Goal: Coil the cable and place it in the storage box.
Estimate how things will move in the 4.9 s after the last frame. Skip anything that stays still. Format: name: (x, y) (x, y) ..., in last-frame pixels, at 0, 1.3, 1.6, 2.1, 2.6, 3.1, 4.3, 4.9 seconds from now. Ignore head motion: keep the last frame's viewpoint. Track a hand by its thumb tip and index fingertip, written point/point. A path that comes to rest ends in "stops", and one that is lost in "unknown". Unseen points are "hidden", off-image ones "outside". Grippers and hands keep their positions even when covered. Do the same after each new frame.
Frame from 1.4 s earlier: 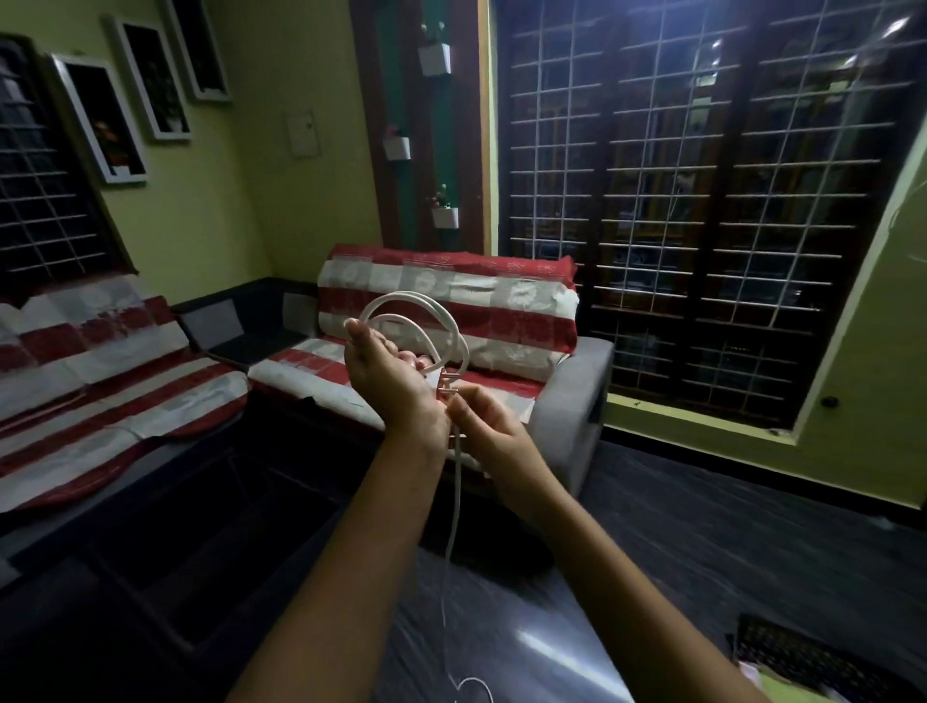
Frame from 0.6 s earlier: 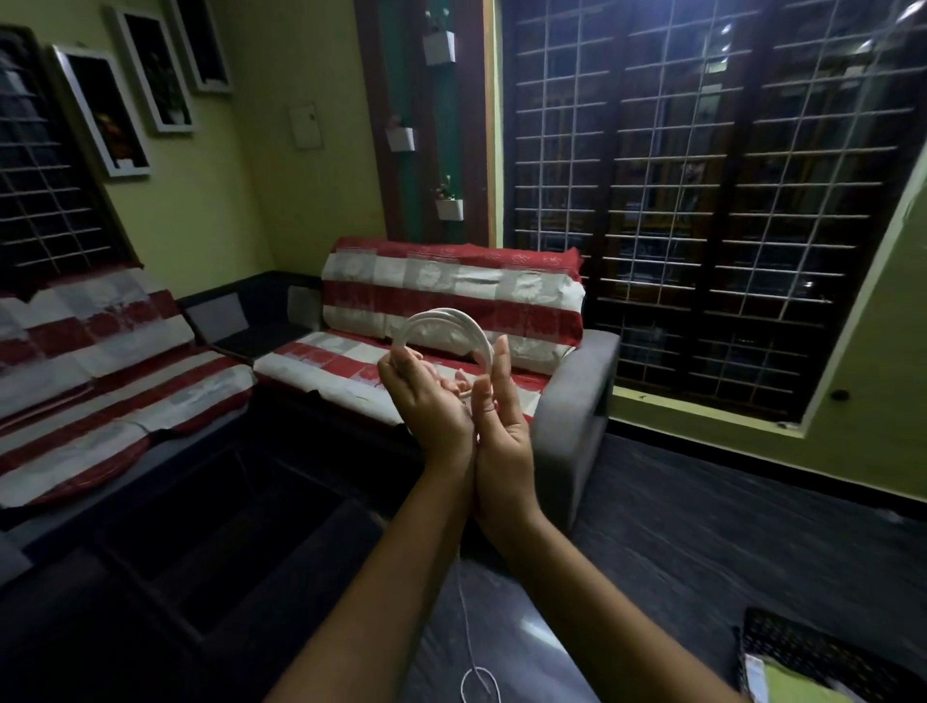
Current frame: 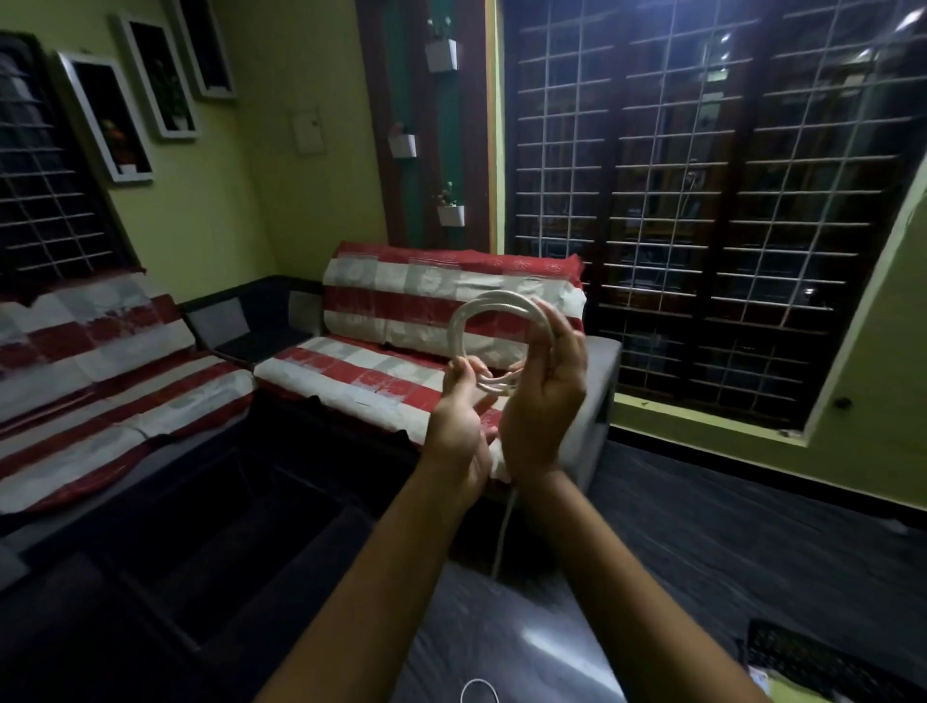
white cable with plug: (498, 341) (499, 408) (450, 386) (449, 359) (481, 359) (489, 377) (466, 340) (461, 328)
left hand: (467, 361)/(497, 368) (522, 367)/(519, 333) (467, 338)/(463, 313) (411, 315)/(401, 306) (451, 338)/(426, 324) (505, 384)/(502, 366) (407, 292)/(427, 313) (431, 330)/(444, 330)
right hand: (537, 330)/(535, 306) (544, 298)/(542, 297) (497, 322)/(498, 377) (494, 375)/(468, 395) (521, 355)/(502, 344) (499, 334)/(492, 344) (517, 372)/(492, 395) (484, 359)/(472, 353)

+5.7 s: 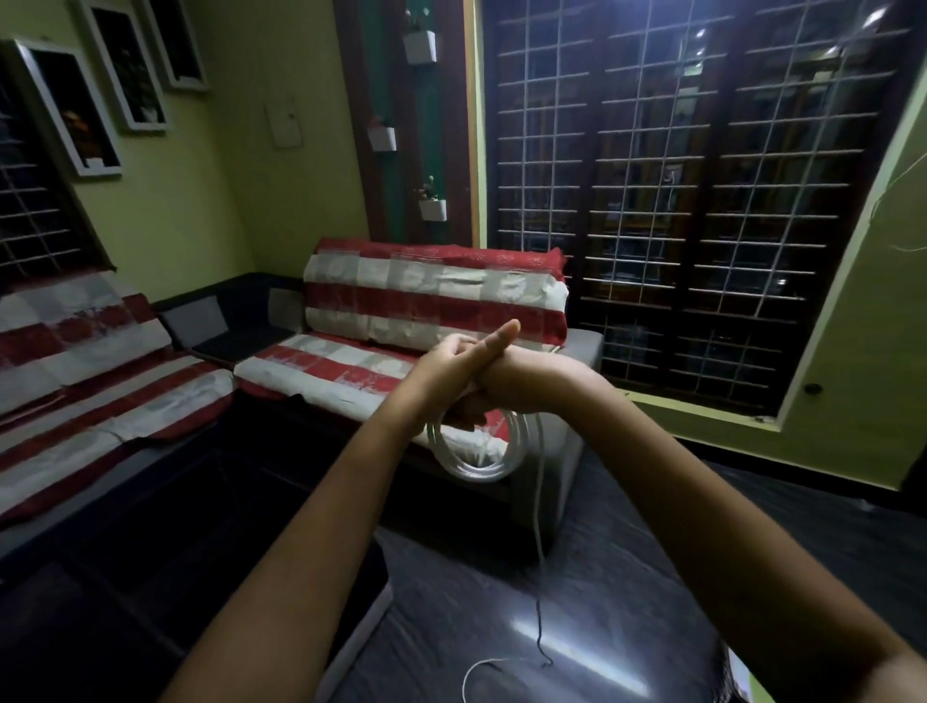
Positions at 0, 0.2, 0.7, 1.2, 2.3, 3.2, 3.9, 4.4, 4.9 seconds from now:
white cable with plug: (478, 435) (485, 439) (464, 443) (449, 350) (474, 347) (461, 393) (421, 356) (449, 340) (465, 376)
left hand: (517, 329)/(493, 352) (480, 310)/(501, 367) (492, 334)/(478, 411) (419, 282)/(425, 315) (427, 336)/(447, 334) (447, 264)/(464, 341) (436, 277)/(402, 309) (403, 282)/(422, 325) (408, 330)/(396, 350)
right hand: (471, 385)/(462, 366) (470, 377)/(464, 371) (472, 398)/(465, 337) (518, 386)/(489, 407) (518, 307)/(503, 327) (431, 321)/(440, 337) (473, 377)/(462, 389) (473, 351)/(451, 329) (449, 351)/(446, 350)

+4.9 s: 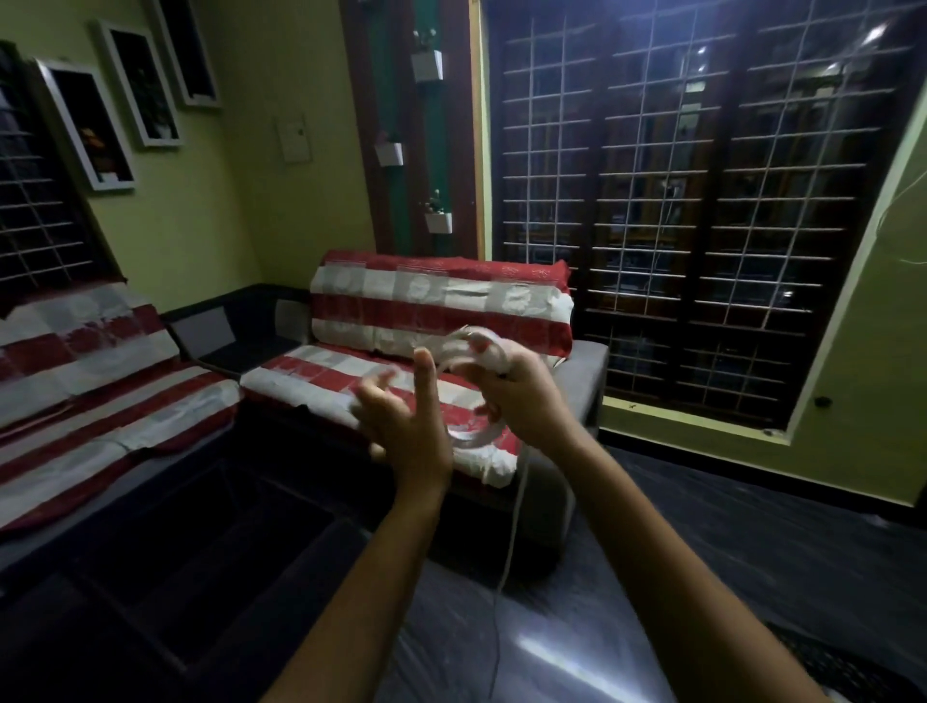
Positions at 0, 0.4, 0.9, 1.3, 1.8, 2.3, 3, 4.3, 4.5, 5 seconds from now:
white cable with plug: (475, 388) (484, 461) (460, 448) (451, 359) (454, 364) (487, 362) (458, 401) (473, 414) (473, 453) (461, 454)
left hand: (419, 343)/(406, 362) (501, 370)/(474, 341) (501, 372)/(470, 412) (434, 306)/(442, 312) (414, 340)/(423, 349) (453, 374)/(472, 374) (473, 318)/(441, 364) (485, 367)/(400, 303) (523, 376)/(502, 344) (524, 394)/(494, 362)
right hand: (459, 364)/(455, 363) (462, 423)/(456, 408) (488, 426)/(475, 405) (504, 446)/(466, 416) (490, 371)/(468, 371) (528, 324)/(507, 336) (467, 381)/(466, 390) (465, 381)/(468, 386) (473, 405)/(476, 417) (457, 422)/(456, 394)

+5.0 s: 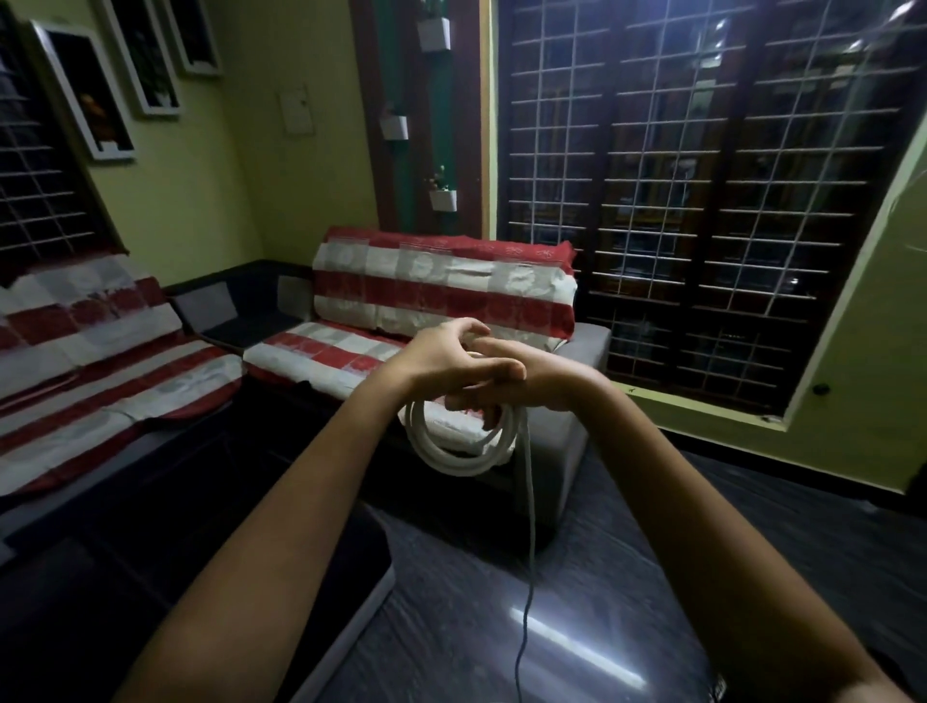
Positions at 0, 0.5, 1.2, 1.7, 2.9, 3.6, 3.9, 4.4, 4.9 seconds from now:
white cable with plug: (462, 422) (452, 388) (462, 327) (472, 334) (433, 346) (453, 324) (455, 324) (460, 348) (450, 431)
left hand: (526, 364)/(497, 334) (510, 344)/(479, 347) (414, 276)/(418, 305) (424, 309)/(447, 334) (449, 267)/(405, 320) (411, 254)/(400, 320) (405, 262)/(406, 327) (423, 311)/(437, 339) (478, 390)/(494, 370)
right hand: (459, 391)/(458, 365) (494, 408)/(475, 419) (468, 341)/(514, 323) (496, 320)/(486, 325) (465, 429)/(441, 417) (507, 352)/(476, 343) (472, 352)/(457, 358) (484, 365)/(478, 353) (477, 402)/(458, 375)

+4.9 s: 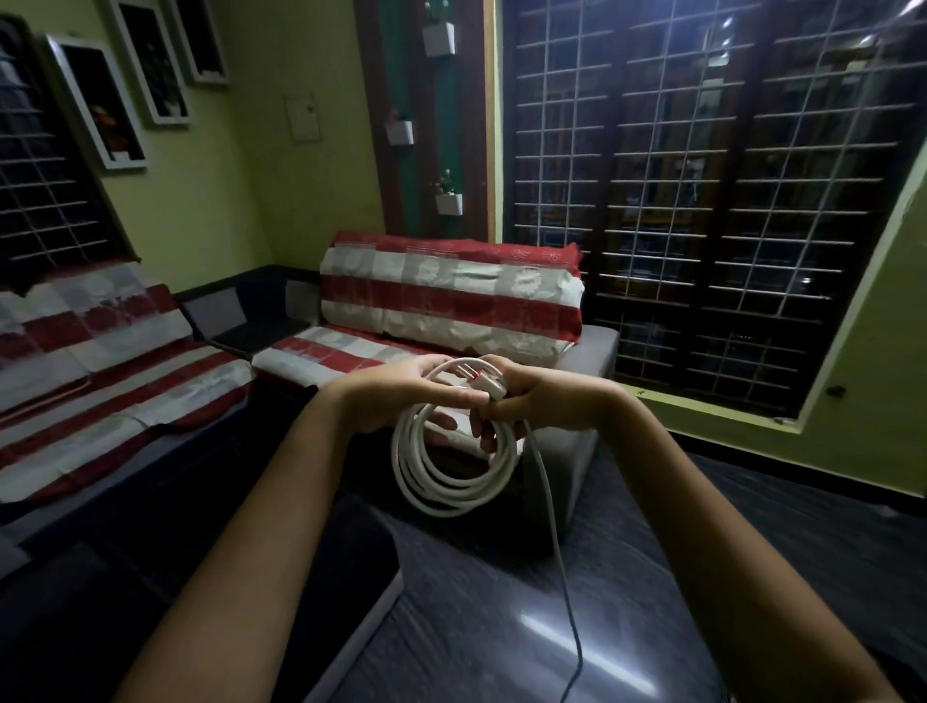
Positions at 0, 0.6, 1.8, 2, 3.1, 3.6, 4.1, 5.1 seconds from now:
white cable with plug: (455, 441) (462, 443) (466, 372) (471, 372) (465, 490) (436, 499) (452, 461) (404, 412)
left hand: (483, 399)/(499, 378) (512, 356)/(506, 383) (460, 304)/(460, 321) (455, 301)/(456, 321) (496, 405)/(480, 448) (497, 422)/(465, 472) (483, 383)/(478, 406) (327, 387)/(371, 396)
right hand: (482, 410)/(463, 383) (488, 415)/(467, 377) (513, 385)/(500, 382) (497, 405)/(477, 394) (461, 429)/(467, 435) (491, 453)/(503, 461) (486, 388)/(495, 411) (435, 410)/(432, 405)

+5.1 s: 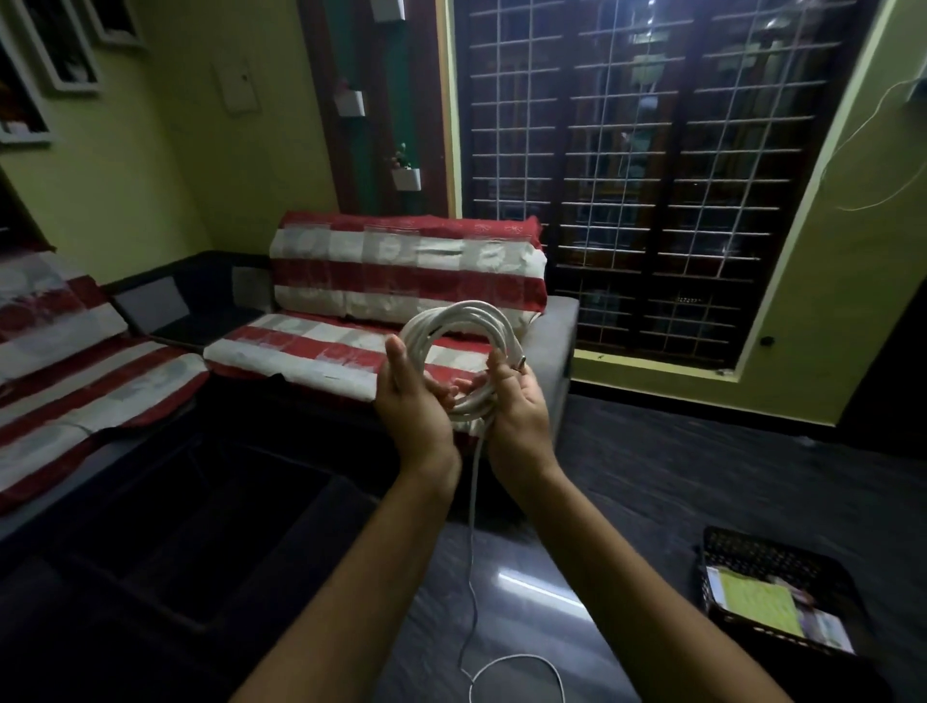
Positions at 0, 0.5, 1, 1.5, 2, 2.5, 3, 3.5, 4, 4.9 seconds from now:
white cable with plug: (461, 361) (469, 469) (506, 459) (573, 416) (615, 296) (601, 319) (571, 398) (542, 391) (542, 287) (549, 355)
left hand: (390, 340)/(429, 348) (528, 361)/(503, 359) (540, 332)/(524, 372) (617, 353)/(602, 383) (566, 233)/(580, 275) (551, 300)/(586, 316) (616, 288)/(579, 320) (614, 329)/(562, 366) (542, 223)/(527, 245) (592, 266)/(535, 236)
right hand: (491, 356)/(479, 355) (465, 424)/(452, 403) (494, 410)/(495, 369) (617, 361)/(559, 360) (665, 312)/(611, 313) (617, 292)/(605, 301) (544, 347)/(531, 356) (577, 403)/(541, 377) (586, 323)/(555, 313) (546, 327)/(528, 313)

